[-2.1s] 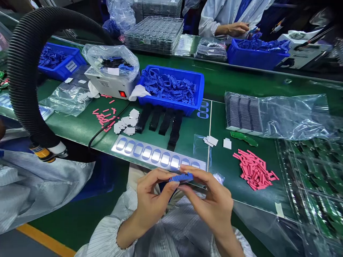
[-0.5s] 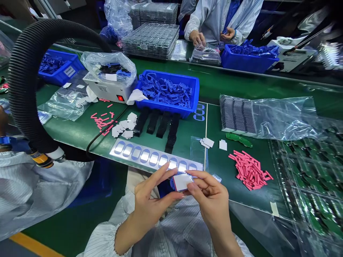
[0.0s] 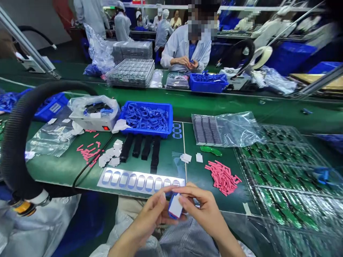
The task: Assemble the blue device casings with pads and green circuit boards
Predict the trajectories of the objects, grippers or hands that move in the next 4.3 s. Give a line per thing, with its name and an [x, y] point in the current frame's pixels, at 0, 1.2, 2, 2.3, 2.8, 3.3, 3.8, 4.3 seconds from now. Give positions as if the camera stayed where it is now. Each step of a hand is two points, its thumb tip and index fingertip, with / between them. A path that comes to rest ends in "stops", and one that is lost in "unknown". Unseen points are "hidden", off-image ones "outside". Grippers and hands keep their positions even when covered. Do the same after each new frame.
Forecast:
blue casing with white pad: [175, 206] [166, 193] [162, 195] [158, 199] [158, 202] [159, 203] [158, 202] [165, 198]
green circuit board: [206, 149] [177, 173] [177, 192] [166, 197] [166, 200] [165, 203] [165, 202] [167, 200]
left hand: [166, 194]/[176, 186] [158, 188]/[169, 179] [157, 196]/[162, 181] [159, 209]/[161, 186] [162, 213]/[163, 190] [161, 218]/[163, 193] [164, 212]/[160, 191] [161, 201]/[160, 193]
right hand: [178, 196]/[172, 192] [181, 173]/[176, 165] [178, 198]/[175, 182] [170, 204]/[166, 189] [169, 209]/[166, 194] [169, 212]/[165, 196] [169, 209]/[164, 194] [168, 211]/[168, 191]

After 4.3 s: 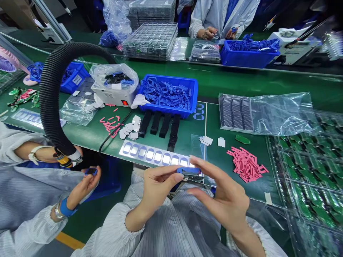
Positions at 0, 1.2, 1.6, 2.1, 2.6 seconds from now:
right hand: [190, 183]/[195, 165] [196, 173]/[196, 168] [210, 171]/[198, 166] [193, 185]/[199, 164] [196, 179]/[199, 166]

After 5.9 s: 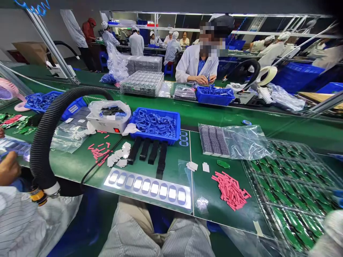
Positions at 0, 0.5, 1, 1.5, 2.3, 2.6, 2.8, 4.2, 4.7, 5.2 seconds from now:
dark glass display panel: hidden hidden hidden [161, 170] [163, 215] [161, 211] [163, 207] hidden hidden [164, 197]

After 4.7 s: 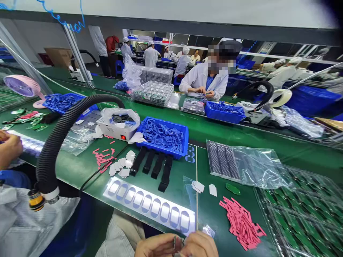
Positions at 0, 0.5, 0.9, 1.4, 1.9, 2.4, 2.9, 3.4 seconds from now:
dark glass display panel: hidden [168, 222] [165, 222] [173, 247] [174, 244] [177, 241] [181, 241] [183, 215]

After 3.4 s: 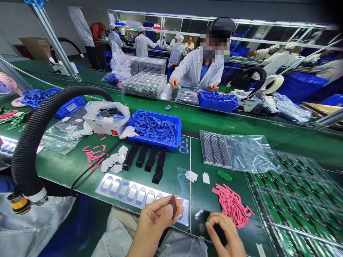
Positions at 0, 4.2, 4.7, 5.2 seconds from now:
dark glass display panel: [173, 206] hidden hidden [191, 235]
blue casing frame: hidden [179, 213] [179, 220] [170, 224]
left hand: [172, 204]/[175, 195] [177, 205]/[185, 207] [176, 221]/[180, 220] [162, 224]/[181, 219]

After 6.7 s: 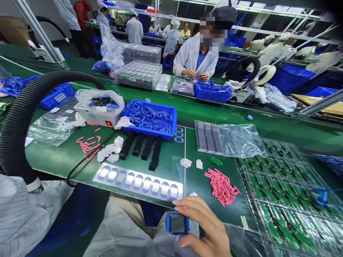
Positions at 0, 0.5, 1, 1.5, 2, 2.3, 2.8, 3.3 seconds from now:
dark glass display panel: [177, 223] [182, 216] [189, 208] [175, 215] [155, 204] [156, 212] [165, 218] [175, 237]
blue casing frame: [177, 223] [182, 216] [188, 208] [174, 215] [155, 204] [156, 213] [165, 219] [175, 236]
small white pad: [187, 162] [187, 162] [187, 162] [187, 162] [187, 162] [187, 162] [184, 161] [182, 212]
right hand: [179, 247]/[175, 209] [186, 235]/[183, 205] [190, 221]/[189, 196] [177, 236]/[177, 203] [185, 186]/[183, 176] [194, 162]/[193, 158] [194, 164]/[196, 168] [182, 226]/[177, 216]

